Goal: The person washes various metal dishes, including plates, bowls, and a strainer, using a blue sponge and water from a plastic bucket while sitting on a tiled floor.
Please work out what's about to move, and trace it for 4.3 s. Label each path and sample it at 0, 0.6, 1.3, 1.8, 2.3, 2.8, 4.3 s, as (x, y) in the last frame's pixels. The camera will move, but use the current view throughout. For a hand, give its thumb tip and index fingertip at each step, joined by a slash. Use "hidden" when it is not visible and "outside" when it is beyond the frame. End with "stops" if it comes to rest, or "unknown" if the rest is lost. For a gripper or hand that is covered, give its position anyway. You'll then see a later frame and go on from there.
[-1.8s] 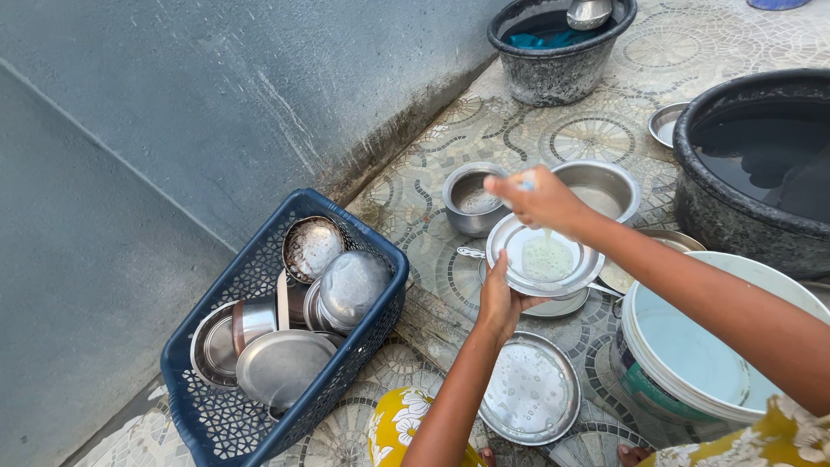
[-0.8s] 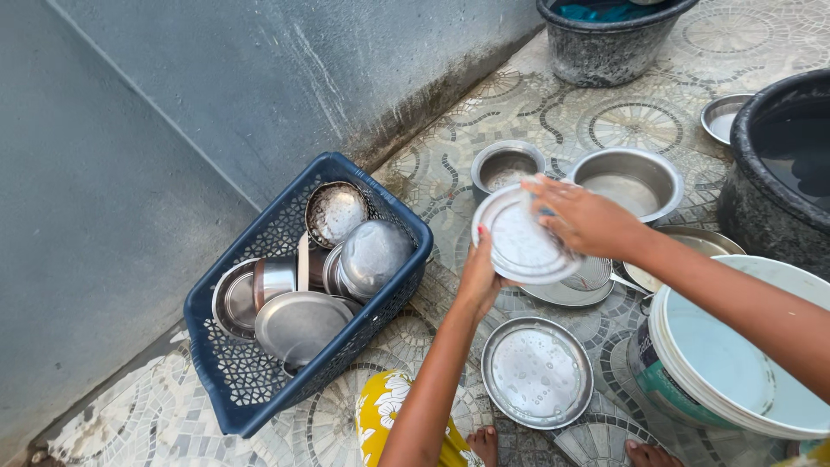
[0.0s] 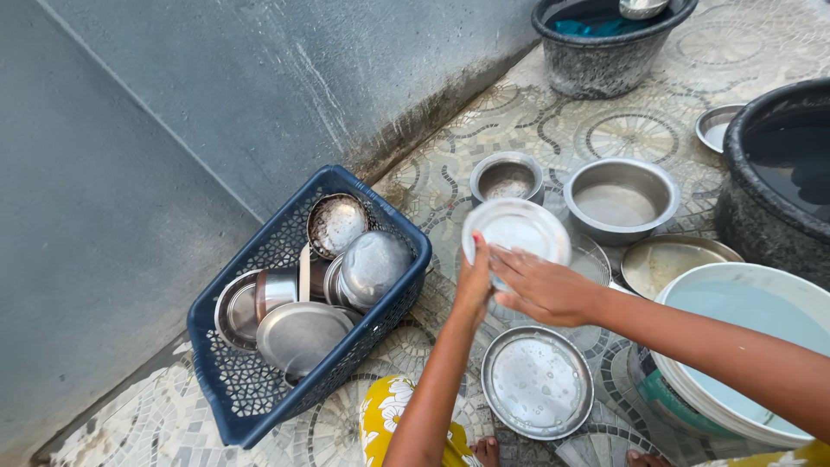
small steel lid: (516, 241) (510, 243) (521, 233) (549, 249) (568, 253) (649, 257) (573, 265)
blue sponge: hidden hidden (542, 221) (552, 219) (577, 216) outside outside
left hand: (476, 230)/(483, 222) (478, 244)/(473, 228) (510, 240)/(498, 222) (517, 243)/(526, 237) (535, 244)/(553, 243) (630, 263)/(616, 244) (561, 267)/(561, 252)
right hand: (502, 290)/(491, 254) (527, 292)/(509, 253) (535, 243)/(534, 203) (546, 247)/(536, 208) (562, 237)/(552, 205) outside (624, 267)/(609, 254)

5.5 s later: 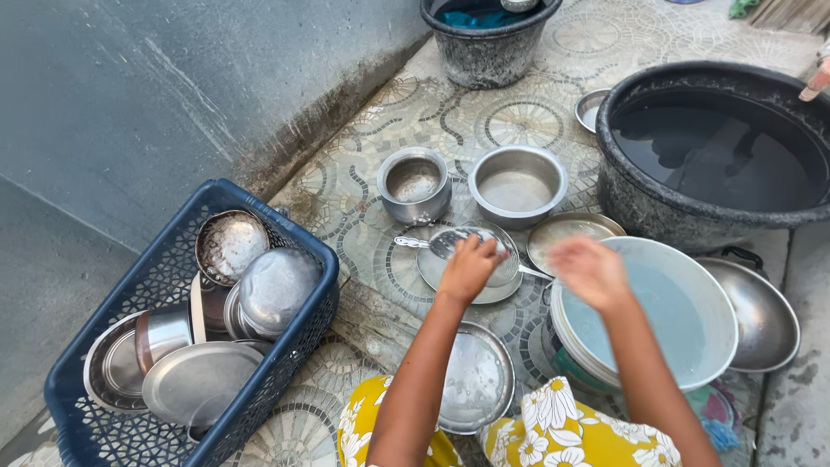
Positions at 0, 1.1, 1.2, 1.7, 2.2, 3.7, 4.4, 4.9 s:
small steel lid: (464, 244) (487, 239) (479, 244) (493, 246) (502, 256) (625, 295) (597, 289) (660, 261)
left hand: (493, 260)/(505, 253) (467, 256)/(469, 235) (460, 250)/(454, 246) (463, 239)/(469, 242) (469, 236)/(473, 243) (585, 273)/(570, 282) (637, 314)/(622, 279) (626, 253)/(586, 239)
right hand: (581, 237)/(566, 242) (542, 220)/(534, 215) (603, 237)/(597, 225) (484, 233)/(471, 232) (472, 251)/(473, 230) (644, 262)/(655, 274) (632, 271)/(635, 279) (681, 250)/(695, 249)

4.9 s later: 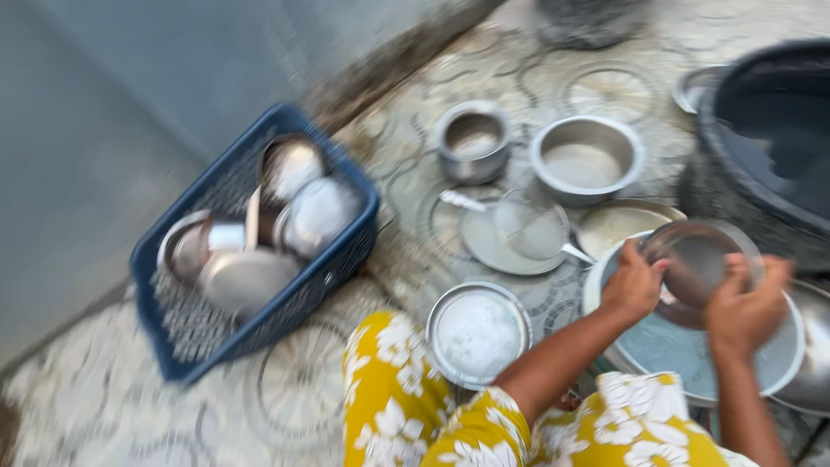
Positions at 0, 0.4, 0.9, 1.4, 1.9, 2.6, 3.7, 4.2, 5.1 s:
small steel lid: (700, 272) (545, 178) (260, 217) (284, 239) (273, 231) stops
round steel plate: (479, 335) (479, 335) (479, 335) (479, 335) (457, 340) (479, 242) (515, 230) (523, 224) (504, 222)
left hand: (668, 260)/(627, 237) (508, 160)/(504, 150) (250, 198)/(245, 182) (279, 204)/(270, 196) (358, 207)/(353, 186) (474, 244)/(475, 239) (503, 205)/(507, 207) (511, 208)/(520, 203) (505, 264)/(511, 267)
right hand: (729, 265)/(747, 269) (558, 215)/(561, 183) (415, 255)/(415, 232) (454, 262)/(454, 240) (470, 417)/(466, 370) (495, 247)/(499, 234) (670, 268)/(672, 251) (556, 208)/(533, 207) (557, 231)/(543, 223)

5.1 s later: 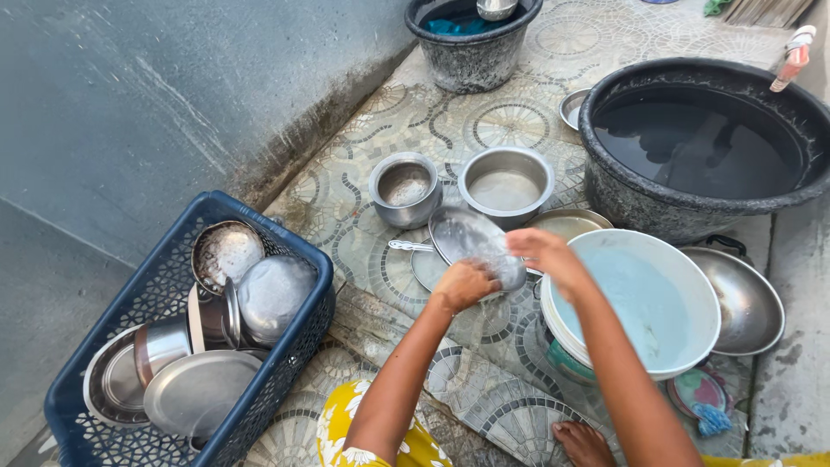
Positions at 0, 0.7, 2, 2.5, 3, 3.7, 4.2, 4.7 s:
round steel plate: (476, 248) (476, 257) (451, 243) (493, 265) (523, 217) (621, 307) (612, 315) (623, 311)
left hand: (484, 287)/(490, 289) (474, 272)/(488, 269) (389, 219)/(398, 209) (437, 249)/(440, 257) (513, 220)/(498, 210) (593, 281)/(566, 280) (588, 264)/(581, 284) (591, 282)/(585, 283)
right hand: (525, 245)/(511, 241) (493, 265)/(487, 259) (554, 278)/(556, 258) (546, 235)/(538, 238) (535, 248)/(551, 224) (618, 304)/(611, 298) (601, 270)/(593, 260) (603, 320)/(604, 332)

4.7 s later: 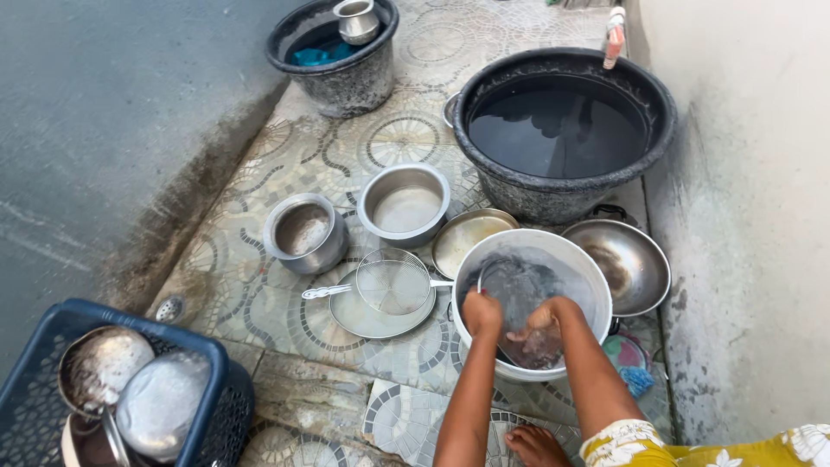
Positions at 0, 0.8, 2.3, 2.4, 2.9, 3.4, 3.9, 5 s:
round steel plate: (521, 309) (367, 280) (95, 434) stops
wire mesh strainer: (393, 282) (393, 282) (393, 282) (393, 282) (397, 286) (299, 270) (233, 246) (308, 251)
left hand: (485, 291)/(482, 292) (335, 325)/(352, 302) (125, 331)/(114, 310) (202, 299)/(208, 288) (383, 312)/(361, 323) (260, 299)/(269, 303) (141, 294)/(165, 284) (232, 282)/(235, 274)
right hand: (506, 324)/(510, 335) (442, 232)/(423, 243) (350, 325)/(354, 323) (383, 310)/(394, 300) (406, 305)/(416, 293) (331, 318)/(327, 301) (313, 321)/(316, 337) (376, 331)/(382, 345)

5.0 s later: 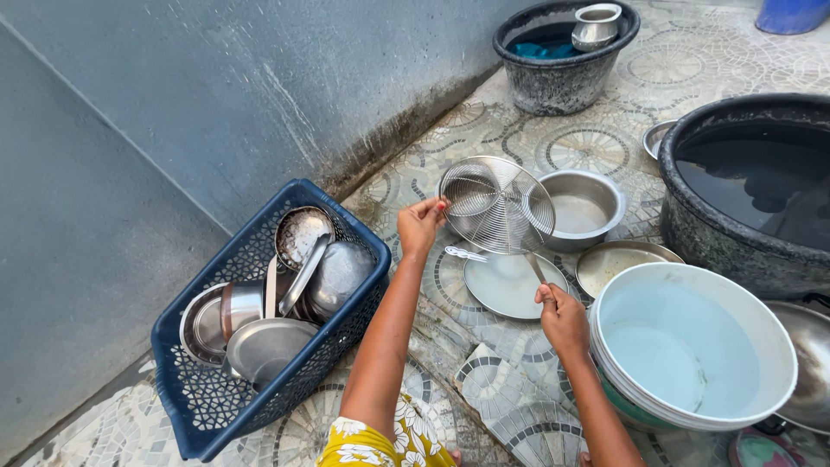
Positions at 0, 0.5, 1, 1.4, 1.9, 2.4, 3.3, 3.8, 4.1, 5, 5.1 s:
wire mesh strainer: (497, 205) (515, 182) (502, 192) (501, 190) (504, 195) (492, 200) (502, 198) (476, 219) (497, 192) (512, 183) (516, 189)
left hand: (439, 203)/(443, 198) (471, 216)/(476, 216) (447, 187)/(447, 180) (455, 188)/(454, 194) (459, 190)/(463, 170) (435, 180)/(458, 202) (449, 192)/(457, 190) (436, 187)/(443, 181) (465, 216)/(468, 220) (469, 203)/(471, 202) (469, 203)/(473, 204)

